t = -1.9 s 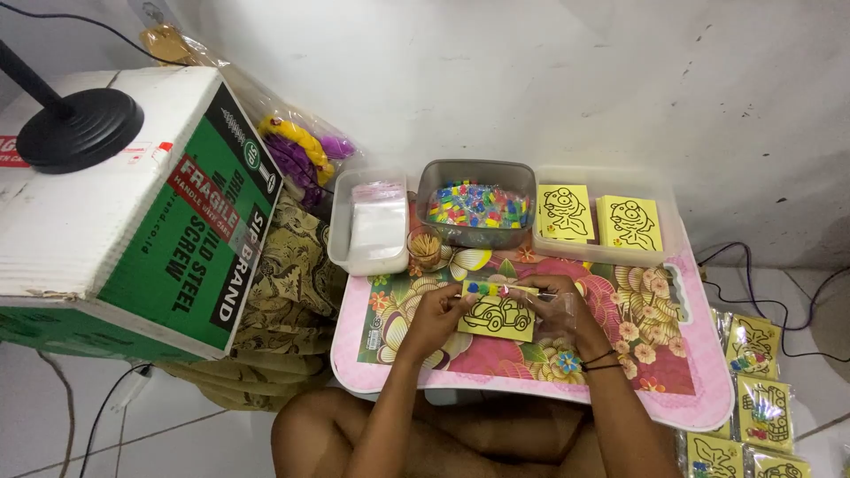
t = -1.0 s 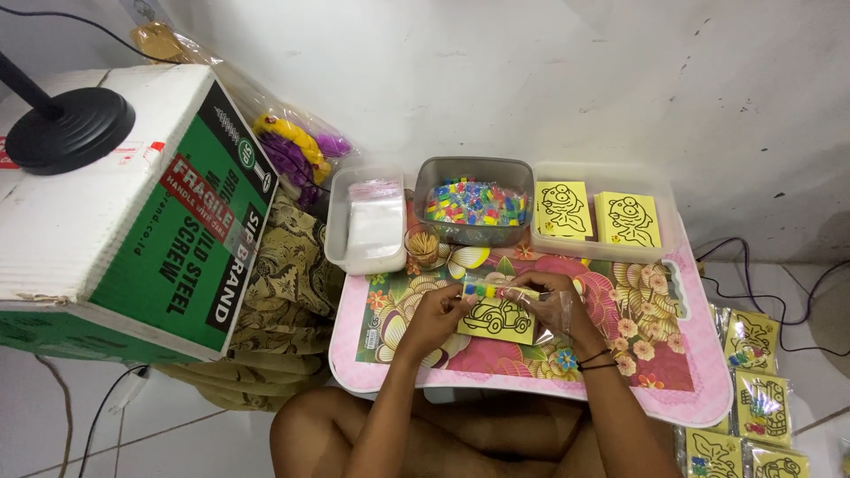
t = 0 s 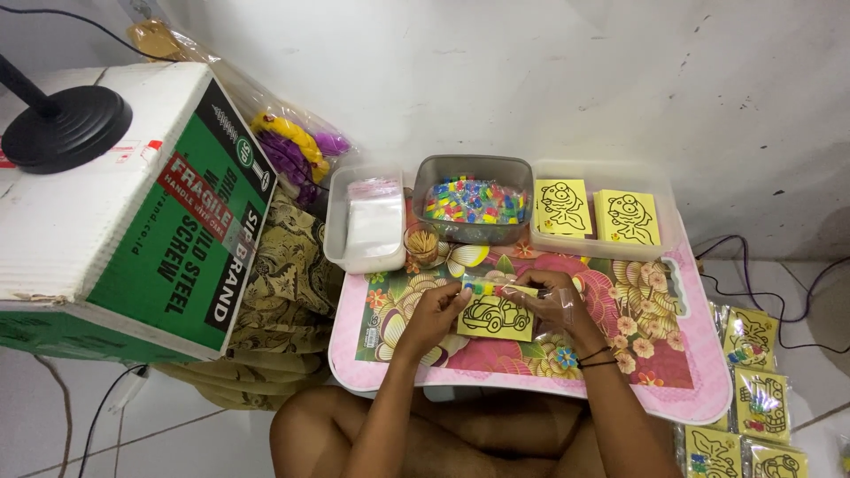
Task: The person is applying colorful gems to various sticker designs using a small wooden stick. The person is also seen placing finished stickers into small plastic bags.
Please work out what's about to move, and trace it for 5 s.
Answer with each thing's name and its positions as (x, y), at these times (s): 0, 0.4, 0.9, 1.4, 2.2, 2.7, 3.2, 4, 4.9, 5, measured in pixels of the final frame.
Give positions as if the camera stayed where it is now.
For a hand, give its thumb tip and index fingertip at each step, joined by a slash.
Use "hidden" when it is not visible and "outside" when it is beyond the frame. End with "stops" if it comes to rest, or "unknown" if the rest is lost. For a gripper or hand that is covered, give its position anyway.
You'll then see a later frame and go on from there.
yellow car picture card: (497, 312) (495, 310) (494, 307) (496, 312) (498, 312) (491, 297) (490, 302) stops
clear plastic bag: (538, 311) (531, 312) (528, 308) (527, 312) (527, 311) (511, 295) (510, 300) (497, 299) stops
small packet of colorful gems: (481, 288) (478, 286) (471, 286) (482, 292) (479, 289) (475, 277) stops
left hand: (467, 294)/(474, 307) (464, 289)/(474, 297) (464, 289)/(473, 299) (469, 297)/(472, 307) (470, 298)/(475, 304) (461, 285)/(472, 286) (465, 288)/(469, 300) (458, 284)/(457, 300) stops
right hand: (509, 296)/(512, 291) (516, 295)/(512, 283) (517, 300)/(514, 291) (507, 298)/(504, 287) (506, 290)/(511, 289) (532, 274)/(526, 271) (516, 287)/(518, 275) (620, 237)/(601, 249) (438, 253)/(441, 243) (434, 254)/(441, 243)

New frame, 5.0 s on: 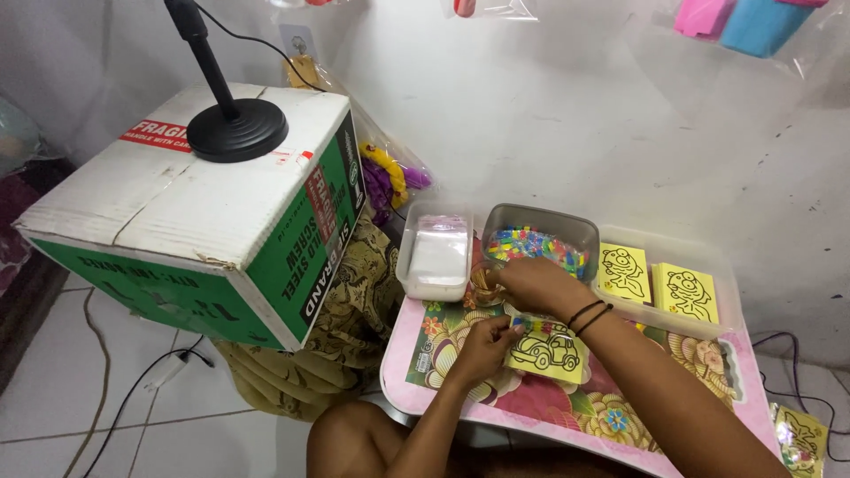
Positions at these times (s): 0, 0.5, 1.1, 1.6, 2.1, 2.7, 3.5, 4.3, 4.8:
clear plastic bag: (555, 353) (556, 352) (557, 353) (557, 353) (561, 354) (565, 358) (567, 350) (566, 345) (566, 338)
small wooden stick: hidden hidden hidden (490, 277) (581, 309) (640, 367) (607, 350) hidden hidden
left hand: (524, 330)/(515, 345) (526, 330)/(524, 342) (524, 330)/(524, 343) (524, 332)/(523, 344) (525, 333)/(529, 340) (523, 334)/(529, 338) (519, 330)/(526, 338) (520, 326)/(528, 332) (523, 322)/(531, 331)
right hand: (501, 296)/(508, 288) (504, 289)/(507, 286) (507, 291)/(507, 284) (509, 287)/(506, 287) (604, 312)/(596, 307) (660, 383)/(657, 374) (599, 353)/(598, 345) (575, 356)/(577, 338) (582, 358)/(628, 315)

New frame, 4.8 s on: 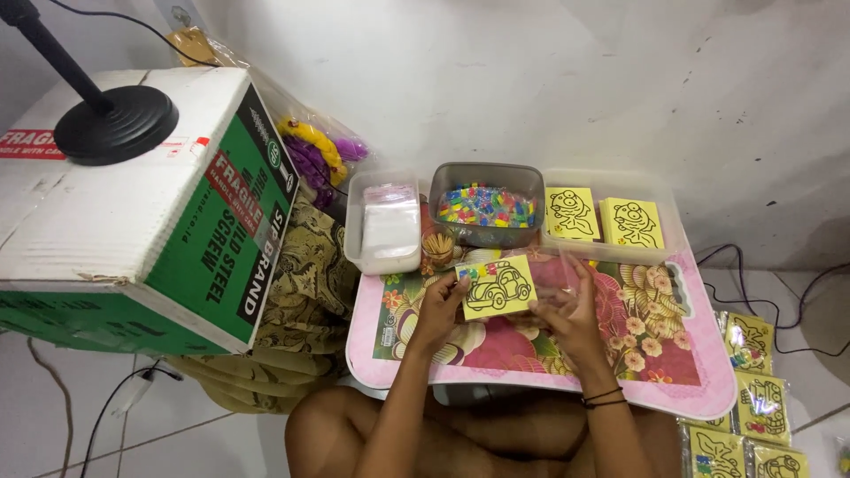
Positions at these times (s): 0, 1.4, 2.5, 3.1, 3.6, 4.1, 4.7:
yellow car picture card: (497, 287) (507, 290) (508, 294) (508, 316) stops
clear plastic bag: (514, 284) (507, 285) (509, 286) (507, 303) (509, 311) stops
small packet of colorful gems: (477, 272) (489, 301) (492, 307) (488, 331) (491, 332) stops
left hand: (471, 275)/(481, 283) (488, 293)/(484, 289) (486, 292)/(483, 275) (483, 293)/(468, 255) (485, 296)/(483, 269) stops
right hand: (531, 300)/(571, 251) (529, 292)/(529, 283) (539, 285)/(559, 237) (532, 294)/(532, 263) (532, 290)/(528, 285) (534, 290)/(529, 281) (531, 289)/(529, 277)

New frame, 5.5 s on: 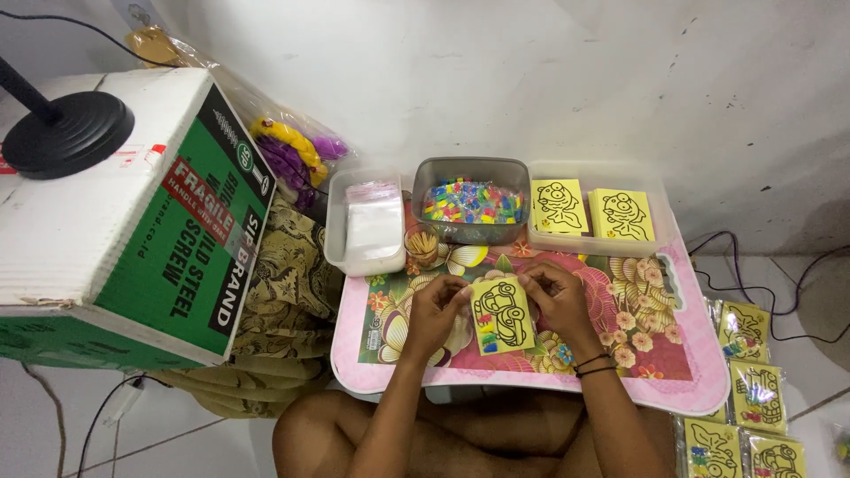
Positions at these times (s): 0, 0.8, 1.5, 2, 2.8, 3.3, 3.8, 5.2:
yellow car picture card: (502, 315) (500, 304) (497, 304) (509, 277) (501, 292) (504, 283) (511, 286) (521, 296)
clear plastic bag: (502, 313) (500, 304) (497, 304) (509, 277) (501, 292) (504, 283) (511, 286) (521, 296)
small packet of colorful gems: (487, 333) (481, 323) (474, 320) (483, 288) (475, 283) (475, 287) (497, 302) (513, 305)
left hand: (470, 292)/(471, 286) (468, 295)/(469, 273) (463, 289)/(468, 272) (471, 290)/(461, 260) (457, 286)/(459, 265) (467, 289)/(470, 264) (477, 307)/(473, 288) (463, 292)/(470, 278)
right hand: (520, 278)/(519, 284) (526, 276)/(517, 266) (518, 286)/(532, 244) (534, 274)/(544, 245) (517, 306)/(520, 248) (510, 300)/(515, 252) (523, 280)/(531, 242) (534, 281)/(527, 263)

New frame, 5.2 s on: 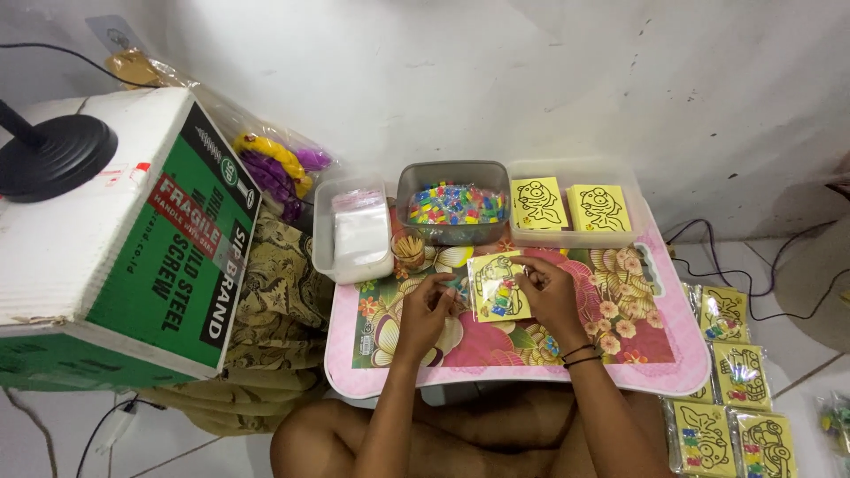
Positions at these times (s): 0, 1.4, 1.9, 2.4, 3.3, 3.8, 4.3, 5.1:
yellow car picture card: (499, 287) (768, 369) (768, 423) (755, 420) (767, 375) stops
clear plastic bag: (499, 287) (768, 369) (768, 423) (755, 420) (767, 375) stops
small packet of colorful gems: (499, 303) (773, 386) (777, 442) hidden hidden hidden hidden hidden
left hand: (450, 292)/(456, 278) (461, 291)/(465, 288) (452, 297)/(456, 295) (455, 297)/(458, 295) (464, 288)/(471, 287) (455, 293)/(456, 279) (374, 227)/(373, 221) (390, 243)/(372, 245)
right hand: (519, 278)/(511, 261) (801, 371)/(787, 349) (801, 421)/(813, 383) (768, 423)/(776, 395) (514, 307)/(516, 277) (480, 303)/(486, 267) stops

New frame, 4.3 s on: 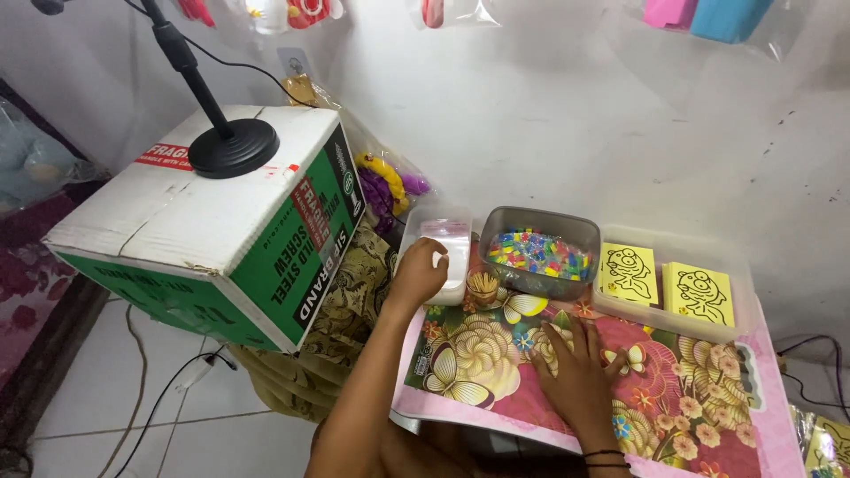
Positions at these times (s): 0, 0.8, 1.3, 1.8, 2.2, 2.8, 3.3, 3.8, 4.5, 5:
clear plastic bag: hidden (443, 253) (452, 246) (576, 314) (572, 356) (569, 338) (567, 332) (561, 348) (571, 343) (572, 349)
left hand: (443, 260)/(443, 254) (454, 278)/(437, 276) (457, 253)/(452, 241) (544, 326)/(565, 321) (539, 369)/(560, 359) (519, 338)/(546, 344) (545, 337)/(522, 295) (542, 341)/(528, 298) (548, 344)/(532, 303) (550, 354)/(534, 308)
right hand: (533, 357)/(547, 325) (534, 357)/(549, 328) (537, 357)/(550, 328) (629, 348)/(595, 329) (578, 348)/(603, 309) (610, 335)/(608, 326) (628, 336)/(626, 330) (615, 340)/(611, 335) (632, 340)/(625, 346) (632, 352)/(615, 362)

